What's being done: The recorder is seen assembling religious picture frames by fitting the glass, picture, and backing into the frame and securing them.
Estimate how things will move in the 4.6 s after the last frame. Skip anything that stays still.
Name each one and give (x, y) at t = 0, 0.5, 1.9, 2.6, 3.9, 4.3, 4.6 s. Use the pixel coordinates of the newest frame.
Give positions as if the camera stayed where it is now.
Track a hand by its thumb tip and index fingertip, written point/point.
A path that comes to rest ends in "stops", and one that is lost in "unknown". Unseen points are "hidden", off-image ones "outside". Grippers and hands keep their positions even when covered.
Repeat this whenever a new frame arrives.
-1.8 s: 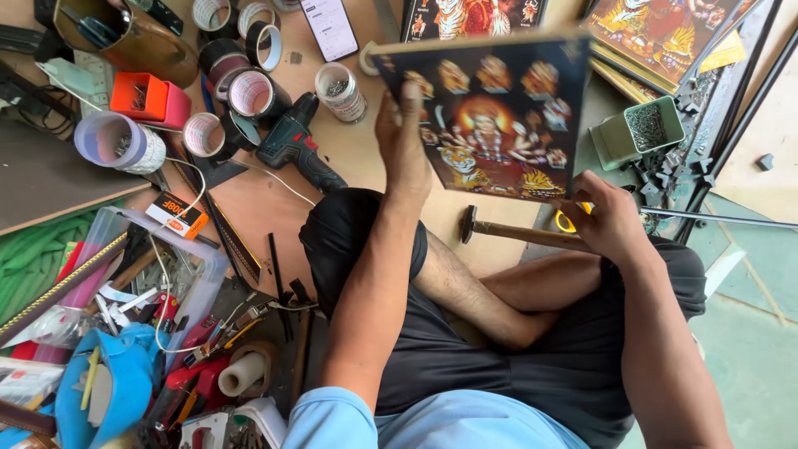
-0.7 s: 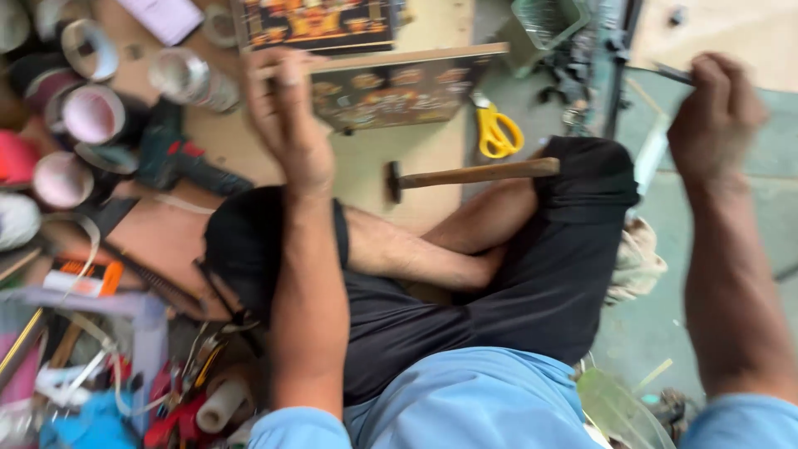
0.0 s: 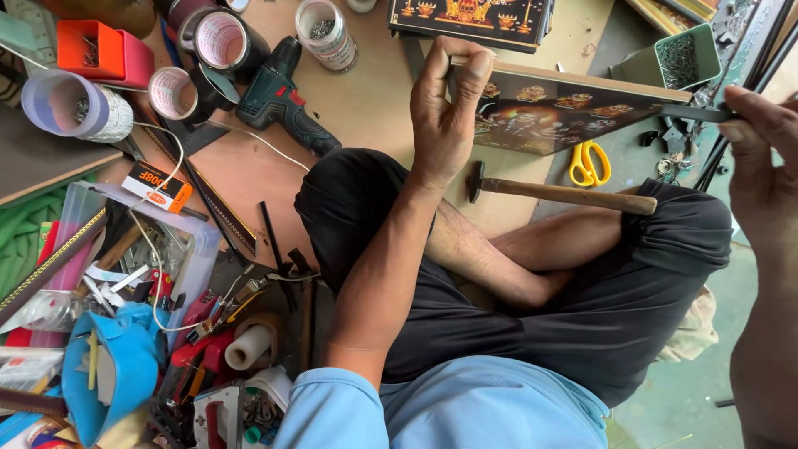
deity picture board: (555, 110) (561, 110) (547, 108) (518, 109) (512, 121) (531, 106) (514, 100)
black edging strip: (711, 115) (745, 113) (624, 89) (669, 94) (640, 94) (570, 74) (551, 72)
left hand: (482, 59)/(487, 68) (480, 66)/(484, 70) (482, 66)/(486, 60) (501, 66)/(490, 50) (495, 64)/(496, 53) (493, 71)/(481, 68) (446, 69)/(443, 65)
right hand: (733, 134)/(733, 111) (760, 127)/(757, 112) (675, 104)/(676, 83) (551, 96)/(543, 79) (517, 83)/(516, 68) (652, 112)/(644, 79) (673, 124)/(662, 93)

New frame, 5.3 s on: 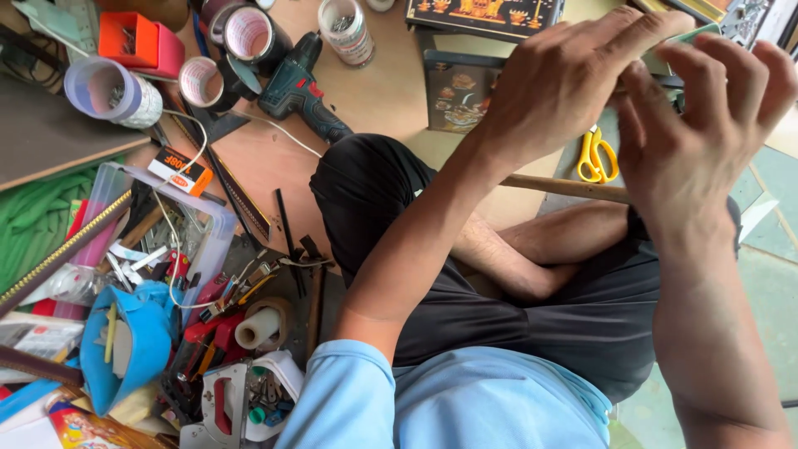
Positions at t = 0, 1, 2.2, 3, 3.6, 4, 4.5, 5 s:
deity picture board: (480, 94) (475, 82) (472, 96) (472, 91) (467, 91) (473, 90) (552, 96) (551, 95)
black edging strip: (499, 62) (648, 67) (643, 74) (479, 61) (474, 66) (479, 64) (574, 68) (552, 63)
yellow-handled scissors: (595, 147) (580, 145) (610, 203) (615, 146) (567, 152) stops
left hand: (642, 70)/(681, 18) (627, 71)/(631, 54) (641, 82)/(644, 56) (629, 85)/(645, 57) (615, 86)/(633, 58) (622, 67)/outside (566, 80)/(574, 48) (558, 78)/(576, 54)
right hand: (637, 113)/(636, 91) (598, 163)/(604, 166) (583, 241)/(578, 213) (580, 189)/(584, 168) (594, 153)/(595, 140) (636, 84)/(633, 63) (632, 77)/(622, 75) (637, 80)/(633, 62)

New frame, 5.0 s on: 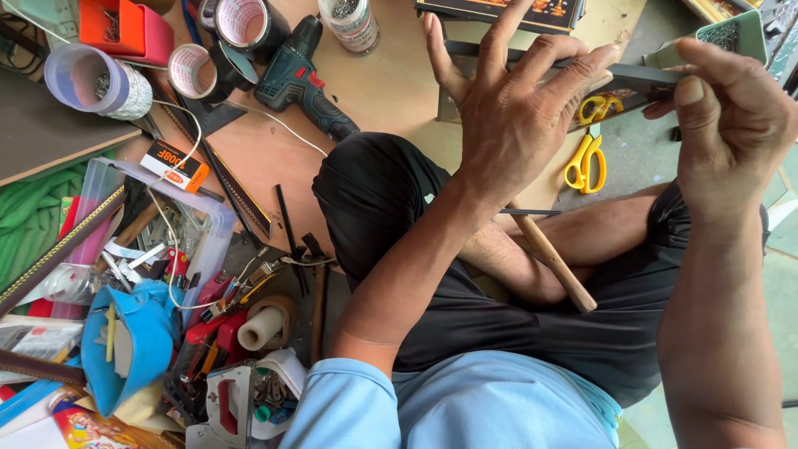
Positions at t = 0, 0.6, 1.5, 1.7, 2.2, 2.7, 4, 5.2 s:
deity picture board: (583, 100) (585, 105) (584, 104) (598, 109) (586, 109) (582, 107) (604, 107) (596, 112)
black edging strip: (586, 65) (596, 70) (609, 75) (614, 76) (594, 83) (588, 86) (603, 89) (599, 86)
black strip offcut: (526, 212) (526, 212) (668, 168) (695, 159) (655, 83) stops
left hand: (592, 82)/(616, 57) (601, 88)/(615, 64) (601, 81)/(602, 56) (607, 81)/(600, 52) (602, 102)/(597, 67) (591, 98)/(586, 72) (602, 95)/(585, 72) (596, 91)/(585, 66)
right hand: (685, 86)/(679, 65) (668, 82)/(661, 80) (621, 204)/(606, 193) (685, 143)/(681, 133) (770, 67)/(751, 63) (737, 73)/(733, 67) (790, 67)/(789, 64) (772, 67)/(768, 65)

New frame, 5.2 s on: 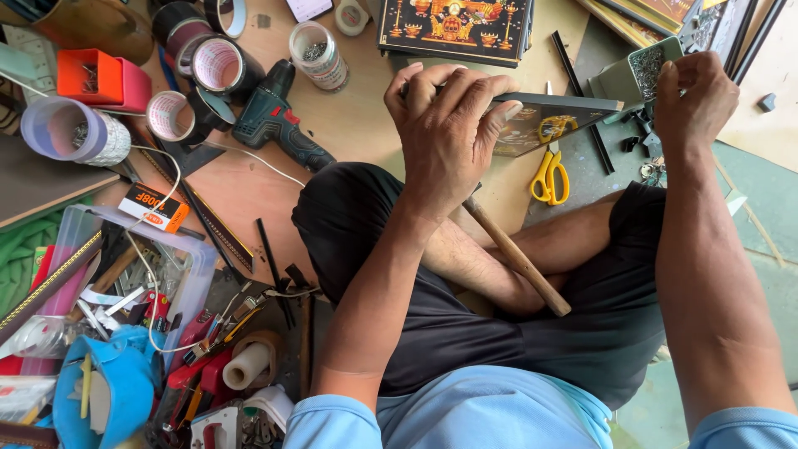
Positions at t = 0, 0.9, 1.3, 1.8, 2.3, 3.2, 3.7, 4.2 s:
deity picture board: (524, 122) (511, 126) (504, 119) (497, 114) (508, 121) (447, 86) (494, 107) (514, 101)
black edging strip: (524, 99) (515, 106) (500, 104) (493, 107) (505, 106) (419, 67) (493, 103) (518, 91)
left hand: (521, 103)/(510, 81) (511, 115)/(504, 96) (510, 109)/(509, 91) (515, 113)/(513, 103) (517, 121)/(506, 83) (368, 99)/(355, 87) (463, 121)/(446, 90) (490, 110)/(470, 77)
right hand: (680, 75)/(677, 73) (543, 103)/(550, 99) (532, 101)/(536, 101) (518, 102)/(518, 98) (527, 110)/(534, 98) (503, 155)/(512, 138) (514, 153)/(514, 151) (509, 156)/(513, 150)

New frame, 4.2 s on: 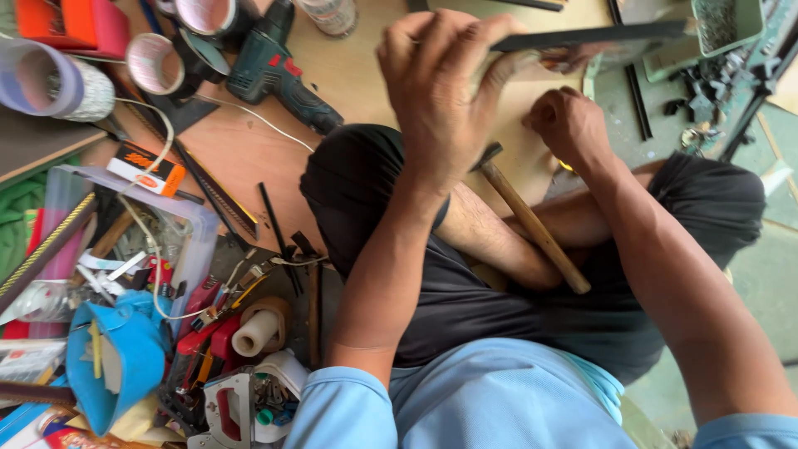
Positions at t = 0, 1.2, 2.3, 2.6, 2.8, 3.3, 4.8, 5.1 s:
deity picture board: (561, 50) (505, 40) (540, 38) (585, 72) (608, 83) (609, 81) (564, 73) (565, 75)
black edging strip: (567, 37) hidden (538, 6) (597, 41) (615, 51) (618, 54) (554, 51) (554, 53)
small metal nail: hidden hidden hidden hidden (569, 114) (673, 36) (586, 45) (584, 49)
left hand: (531, 60)/(513, 20) (469, 9)/outside (510, 26)/outside (583, 56)/(576, 8) (586, 62)/(604, 20) (602, 62)/(604, 31) (579, 60)/(573, 42) (579, 61)/(573, 51)
right hand: (530, 119)/(534, 113) (570, 92)/(566, 91) (510, 128)/(507, 126) (527, 157)/(526, 148) (610, 118)/(611, 121) (675, 55)/(681, 50) (598, 50)/(599, 47) (595, 68)/(588, 51)

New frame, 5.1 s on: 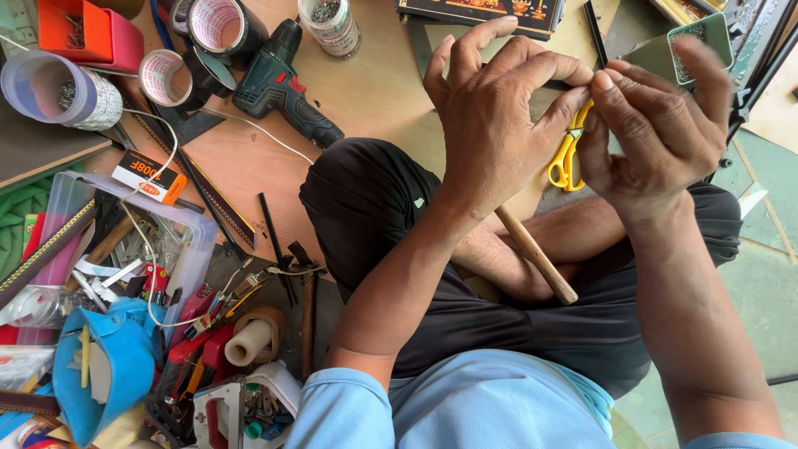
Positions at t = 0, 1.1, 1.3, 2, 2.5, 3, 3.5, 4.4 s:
deity picture board: (571, 106) (598, 113) (601, 112) (610, 114) (608, 117) (598, 114) (596, 113) (676, 50)
black edging strip: (561, 85) (609, 98) (608, 97) (619, 98) (614, 103) (595, 94) (603, 92) outside
wooden-handled hammer: (522, 238) (511, 216) (573, 227) (789, 174) (721, 149) (676, 139) (765, 185) (537, 225)
small metal nail: (591, 82) (603, 93) (602, 93) (612, 95) (605, 100) (605, 96) (606, 92) hidden
left hand: (585, 93)/(580, 83) (597, 101)/(589, 90) (599, 101)/(588, 87) (607, 101)/(598, 89) (601, 103)/(594, 92) (579, 95)/(599, 78) (579, 96)/(591, 73) (508, 67)/outside
right hand: (600, 101)/(594, 84) (507, 230)/(511, 202) (543, 222)/(538, 194) (761, 225)/(778, 178) (760, 195)/(778, 153) (720, 190)/(720, 152) (724, 234)/(727, 219) (624, 131)/(650, 95)

